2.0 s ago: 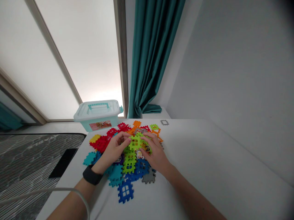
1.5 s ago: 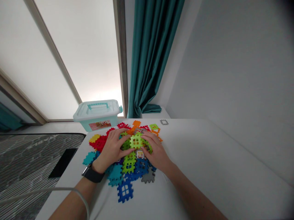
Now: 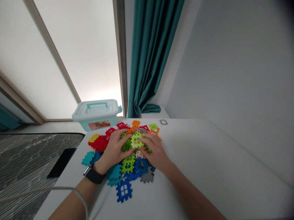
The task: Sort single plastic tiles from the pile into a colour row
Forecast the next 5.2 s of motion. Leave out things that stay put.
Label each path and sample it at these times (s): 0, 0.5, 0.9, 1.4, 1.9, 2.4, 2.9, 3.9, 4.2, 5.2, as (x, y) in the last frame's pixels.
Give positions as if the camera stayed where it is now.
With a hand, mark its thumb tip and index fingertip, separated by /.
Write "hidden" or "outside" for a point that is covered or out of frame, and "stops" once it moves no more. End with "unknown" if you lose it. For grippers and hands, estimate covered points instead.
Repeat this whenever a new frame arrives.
lime green window tile: (137, 141) (139, 146) (138, 144) (137, 143) (139, 144) (171, 140) (173, 139) (173, 121) stops
left hand: (133, 147)/(133, 136) (134, 142)/(133, 146) (134, 140)/(133, 144) (135, 147)/(134, 141) (137, 149)/(137, 140) (135, 147)/(138, 141) (134, 149)/(137, 143) (135, 148)/(137, 144) (134, 149)/(137, 145) (130, 144)/(132, 145)
right hand: (141, 147)/(138, 140) (143, 143)/(139, 139) (144, 143)/(140, 143) (142, 147)/(139, 143) (142, 148)/(139, 142) (173, 144)/(170, 140) (174, 149)/(169, 142) (174, 128)/(171, 123) (174, 129)/(171, 124) (147, 145)/(142, 142)

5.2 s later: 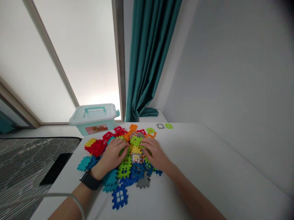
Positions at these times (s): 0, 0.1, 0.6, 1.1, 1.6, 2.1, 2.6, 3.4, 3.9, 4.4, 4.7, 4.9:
solid turquoise tile: (111, 141) (111, 141) (111, 141) (114, 142) (114, 142) (129, 147) (133, 146) (132, 144) (132, 144) (135, 145) (135, 149) (134, 148)
left hand: (127, 148)/(129, 149) (128, 148)/(130, 150) (113, 142)/(116, 139) (114, 146)/(114, 138) (112, 138)/(113, 138) (125, 143)/(125, 140) (130, 149)/(130, 146) (129, 151)/(128, 140) (128, 150)/(128, 137) (133, 153)/(127, 148) (132, 157)/(132, 143) (131, 156)/(130, 144)
right hand: (144, 149)/(139, 147) (143, 148)/(137, 146) (132, 150)/(127, 146) (133, 153)/(129, 147) (134, 153)/(128, 146) (136, 148)/(132, 147) (139, 146)/(135, 148) (134, 150)/(134, 139) (134, 151)/(134, 139) (142, 143)/(139, 141) (139, 145)/(137, 144) (139, 145)/(137, 143)

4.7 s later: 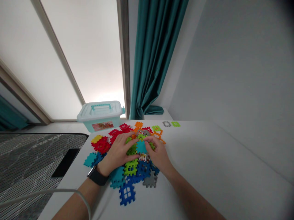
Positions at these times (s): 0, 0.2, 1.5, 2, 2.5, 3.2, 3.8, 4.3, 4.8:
solid turquoise tile: (142, 147) (140, 146) (157, 141) (175, 145) (173, 140) (170, 132) stops
left hand: (138, 154)/(138, 140) (138, 153)/(136, 141) (133, 145)/(136, 139) (133, 146)/(136, 141) (133, 146)/(135, 142) (132, 146)/(135, 142) (133, 146)/(135, 142) (132, 144)/(134, 143) (129, 141)/(131, 142)
right hand: (146, 143)/(143, 141) (145, 143)/(143, 141) (160, 146)/(157, 139) (180, 150)/(176, 147) (176, 151)/(171, 143) (171, 142)/(168, 135) (172, 142)/(168, 135) (157, 141)/(152, 135) (139, 150)/(133, 146)

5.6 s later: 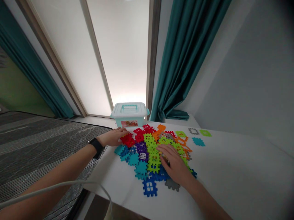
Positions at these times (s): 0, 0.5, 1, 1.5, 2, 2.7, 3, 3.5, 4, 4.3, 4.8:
red window tile: (127, 138) (131, 140) (157, 143) (166, 146) (167, 147) (164, 143) (164, 143) (165, 143) (167, 161) stops
left hand: (124, 143)/(130, 136) (128, 145)/(133, 139) (153, 148)/(157, 138) (166, 151)/(169, 145) (163, 151)/(165, 141) (160, 148)/(162, 137) (161, 148)/(161, 138) (162, 148)/(162, 138) (163, 146)/(162, 149) (161, 157)/(162, 153) (163, 155)/(161, 155)
right hand: (162, 157)/(155, 151) (162, 157)/(156, 150) (170, 151)/(164, 142) (173, 149)/(168, 145) (173, 146)/(171, 141) (171, 150)/(168, 143) (171, 150)/(167, 143) (172, 150)/(168, 144) (172, 148)/(167, 146) (169, 154)/(166, 150) (167, 156)/(168, 157)

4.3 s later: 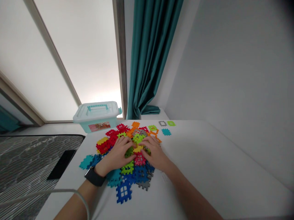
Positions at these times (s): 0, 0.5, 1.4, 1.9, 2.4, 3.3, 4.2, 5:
red window tile: (140, 159) (139, 157) (139, 143) (137, 144) (139, 144) (184, 145) (183, 132) (179, 122)
left hand: (134, 155)/(136, 151) (136, 153)/(135, 153) (136, 143)/(136, 144) (138, 150)/(137, 139) (138, 152)/(138, 141) (173, 161)/(173, 152) (171, 170)/(173, 154) (170, 169)/(172, 152)
right hand: (142, 151)/(138, 147) (140, 153)/(141, 153) (146, 145)/(142, 144) (145, 147)/(142, 146) (142, 150)/(140, 145) (184, 150)/(182, 145) (182, 139)/(180, 133) (180, 130)/(178, 123)

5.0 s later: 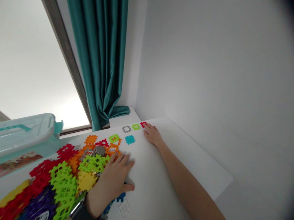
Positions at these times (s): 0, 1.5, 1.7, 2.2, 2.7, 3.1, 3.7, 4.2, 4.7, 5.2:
lime green window tile: (63, 215) (63, 215) (63, 215) (63, 215) (63, 215) (63, 215) (65, 208) (63, 208) (66, 193) (74, 182)
left hand: (133, 190)/(135, 165) (127, 171)/(126, 159) (104, 167)/(105, 158) (63, 185)/(71, 176) (56, 201)/(68, 180) (59, 202)/(71, 182) (61, 194)/(71, 186) (61, 194)/(71, 185) (56, 191)/(68, 184) (63, 191)/(69, 184)
right hand: (145, 132)/(143, 125) (137, 143)/(132, 137) (125, 150)/(119, 144) (86, 172)/(78, 168) (89, 182)/(77, 181) (81, 205)/(63, 219) (79, 207)/(68, 213) (75, 206)/(67, 210) (79, 184)/(79, 185) (86, 176)/(84, 173)

